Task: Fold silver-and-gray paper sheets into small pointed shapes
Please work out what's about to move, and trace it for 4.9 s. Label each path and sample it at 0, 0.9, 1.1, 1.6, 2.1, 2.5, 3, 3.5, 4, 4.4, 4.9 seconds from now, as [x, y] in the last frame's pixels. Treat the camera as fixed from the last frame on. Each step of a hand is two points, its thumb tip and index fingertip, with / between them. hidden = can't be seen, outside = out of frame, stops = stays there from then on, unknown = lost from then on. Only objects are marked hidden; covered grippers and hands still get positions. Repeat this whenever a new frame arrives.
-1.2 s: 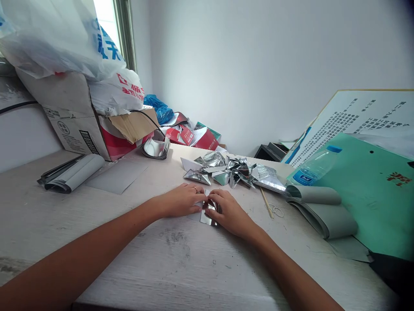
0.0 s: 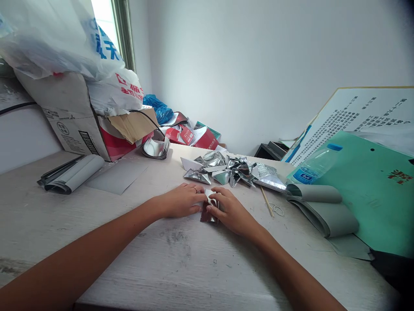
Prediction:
left hand: [200, 209]/[206, 206] [197, 210]/[208, 205] [198, 209]/[211, 199] [199, 210]/[200, 197] [197, 209]/[201, 198] [197, 209]/[200, 199] [198, 209]/[199, 199] [198, 209]/[200, 200] [199, 210]/[205, 211] stops
right hand: [209, 206]/[205, 202] [209, 209]/[205, 205] [209, 207]/[204, 203] [209, 208]/[206, 202] [209, 209]/[205, 200] [209, 209]/[206, 197] [208, 209]/[204, 196] [206, 211]/[204, 197] [207, 211]/[203, 199] [207, 204]/[206, 201] [203, 216]/[201, 199]

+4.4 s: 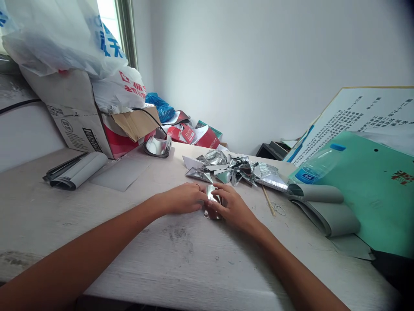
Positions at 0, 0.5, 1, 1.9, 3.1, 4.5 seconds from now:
silver-and-gray folded paper sheet: [213, 201] [213, 204] [212, 204] [212, 204] [212, 204] [204, 208]
left hand: [199, 207]/[208, 208] [200, 207]/[208, 209] [206, 203]/[205, 196] [204, 205]/[207, 195] [204, 205]/[209, 199] [191, 202]/[207, 202]
right hand: [209, 202]/[208, 199] [205, 214]/[203, 197] [206, 213]/[204, 194] [206, 214]/[208, 187] [205, 214]/[208, 186] [221, 201]/[216, 205]

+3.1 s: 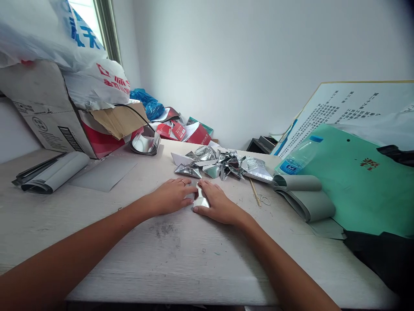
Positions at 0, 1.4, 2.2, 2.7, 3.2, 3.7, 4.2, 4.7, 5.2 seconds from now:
silver-and-gray folded paper sheet: [201, 200] [193, 203] [194, 206] stops
left hand: [192, 200]/[198, 195] [179, 198]/[196, 198] [185, 207]/[196, 198] stops
right hand: [193, 210]/[196, 182] [209, 196]/[204, 200] [204, 198]/[202, 194] [199, 204]/[200, 204] [199, 206]/[201, 204] [200, 205]/[201, 199] [202, 202]/[203, 196] [202, 202]/[204, 200] [203, 201]/[205, 202]

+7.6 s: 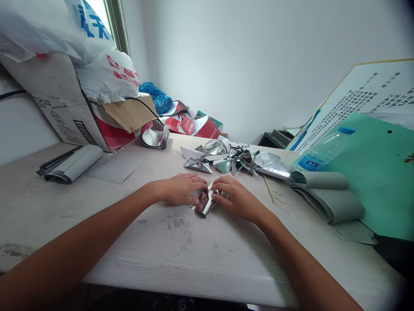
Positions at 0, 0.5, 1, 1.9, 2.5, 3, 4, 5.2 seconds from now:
right hand: [212, 195]/[211, 196] [212, 202]/[208, 205] [212, 199]/[211, 204] [212, 200]/[214, 201] stops

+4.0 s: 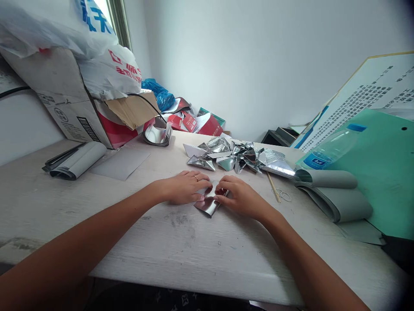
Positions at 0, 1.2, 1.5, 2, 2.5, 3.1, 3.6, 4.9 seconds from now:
right hand: [215, 196]/[217, 197] [217, 198]/[218, 198] [219, 198]/[219, 201] [223, 198]/[223, 203] [226, 198]/[226, 204] [224, 200]/[227, 204] [224, 205]/[225, 204] [219, 210]/[228, 204]

